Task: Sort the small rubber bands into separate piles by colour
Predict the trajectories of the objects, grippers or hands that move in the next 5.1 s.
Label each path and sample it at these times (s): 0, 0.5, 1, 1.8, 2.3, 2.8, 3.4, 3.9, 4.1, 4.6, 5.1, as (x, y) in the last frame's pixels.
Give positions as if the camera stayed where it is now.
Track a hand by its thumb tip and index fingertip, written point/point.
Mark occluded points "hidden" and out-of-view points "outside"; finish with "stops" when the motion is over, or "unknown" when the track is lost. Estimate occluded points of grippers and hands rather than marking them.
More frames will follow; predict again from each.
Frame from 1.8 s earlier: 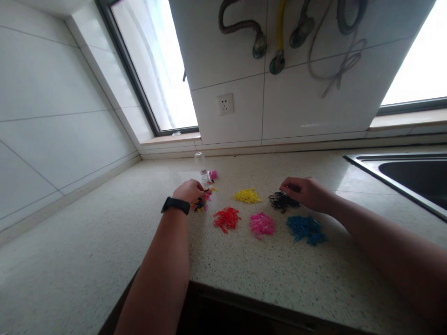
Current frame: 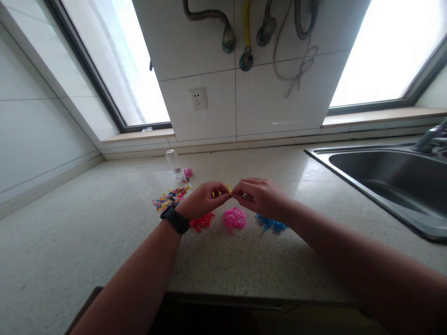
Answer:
black rubber band: (231, 195) (232, 195) (231, 195) (233, 198) (234, 193) (257, 189) hidden hidden hidden hidden hidden
pink rubber band: hidden hidden hidden hidden hidden hidden hidden hidden hidden (185, 190) (232, 183)
left hand: (231, 196)/(229, 200) (231, 195)/(229, 198) (229, 194)/(228, 197) (233, 200)/(230, 199) (231, 198)/(229, 199) (217, 187)/(217, 191) (168, 161)/(191, 170) (140, 160)/(174, 167) (147, 159)/(176, 169) (148, 159)/(176, 169) (165, 161)/(186, 173)
right hand: (235, 197)/(234, 196) (237, 196)/(235, 196) (236, 198)/(235, 199) (236, 200)/(235, 200) (240, 195)/(239, 196) (260, 190)/(262, 191) (218, 201)/(213, 201) (184, 205)/(182, 201) (182, 201)/(184, 198) (188, 192)/(188, 192) (232, 184)/(232, 184)

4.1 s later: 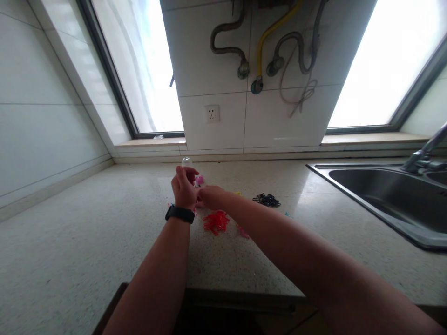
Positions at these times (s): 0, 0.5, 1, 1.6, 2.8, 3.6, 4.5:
pink rubber band: hidden (199, 195) (247, 191) (243, 198) (243, 214) hidden hidden
left hand: (177, 165)/(198, 175) (177, 165)/(197, 175) (191, 167)/(205, 179) (192, 167)/(206, 180) (202, 182)/(199, 188) (201, 192)/(200, 191) (201, 191)/(201, 192)
right hand: (196, 206)/(197, 204) (203, 198)/(202, 198) (247, 191)/(246, 192) (245, 200)/(242, 200) (252, 216)/(246, 219) stops

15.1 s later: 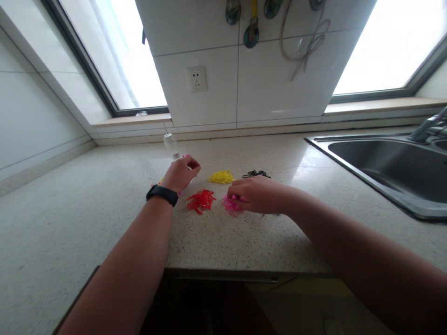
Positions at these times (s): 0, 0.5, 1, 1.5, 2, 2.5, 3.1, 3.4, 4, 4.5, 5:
left hand: (199, 168)/(199, 169) (200, 168)/(199, 169) (200, 168)/(199, 169) (203, 166)/(202, 167) (213, 170)/(214, 165) (220, 179)/(223, 170) (224, 184)/(224, 180) (224, 181)/(224, 178) (215, 178)/(212, 185) (212, 189)/(211, 188) (212, 190)/(208, 191)
right hand: (236, 203)/(234, 203) (237, 202)/(234, 203) (236, 202)/(234, 203) (236, 202)/(233, 203) (235, 192)/(229, 192) (227, 191)/(229, 186) (228, 187)/(229, 186) (232, 180)/(233, 180) (233, 178)/(234, 177) (241, 174)/(241, 175) (237, 172)/(237, 174)

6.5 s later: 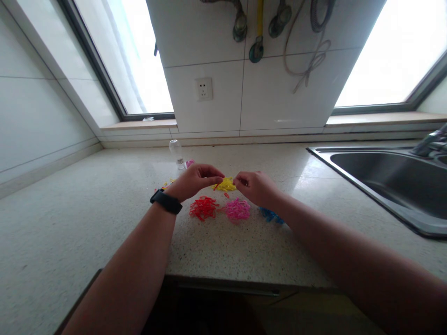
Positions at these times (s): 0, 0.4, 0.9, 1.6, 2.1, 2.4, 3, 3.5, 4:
red rubber band: (217, 185) (226, 183) (223, 183) (223, 179) (226, 173) (228, 174) (240, 166) (243, 172) (240, 181)
left hand: (224, 182)/(224, 179) (229, 179)/(227, 176) (231, 176)/(228, 174) (229, 174)/(225, 171) (224, 168)/(218, 167) (227, 171)/(220, 170) (227, 173)/(222, 170) (230, 181)/(228, 179) (229, 183)/(227, 183)
right hand: (235, 181)/(235, 186) (225, 196)/(223, 195) (221, 191)/(221, 193) (221, 185)/(219, 187) (231, 175)/(228, 176) (229, 180)/(228, 180) (240, 169)/(239, 171) (245, 175)/(246, 176) (241, 183)/(241, 185)

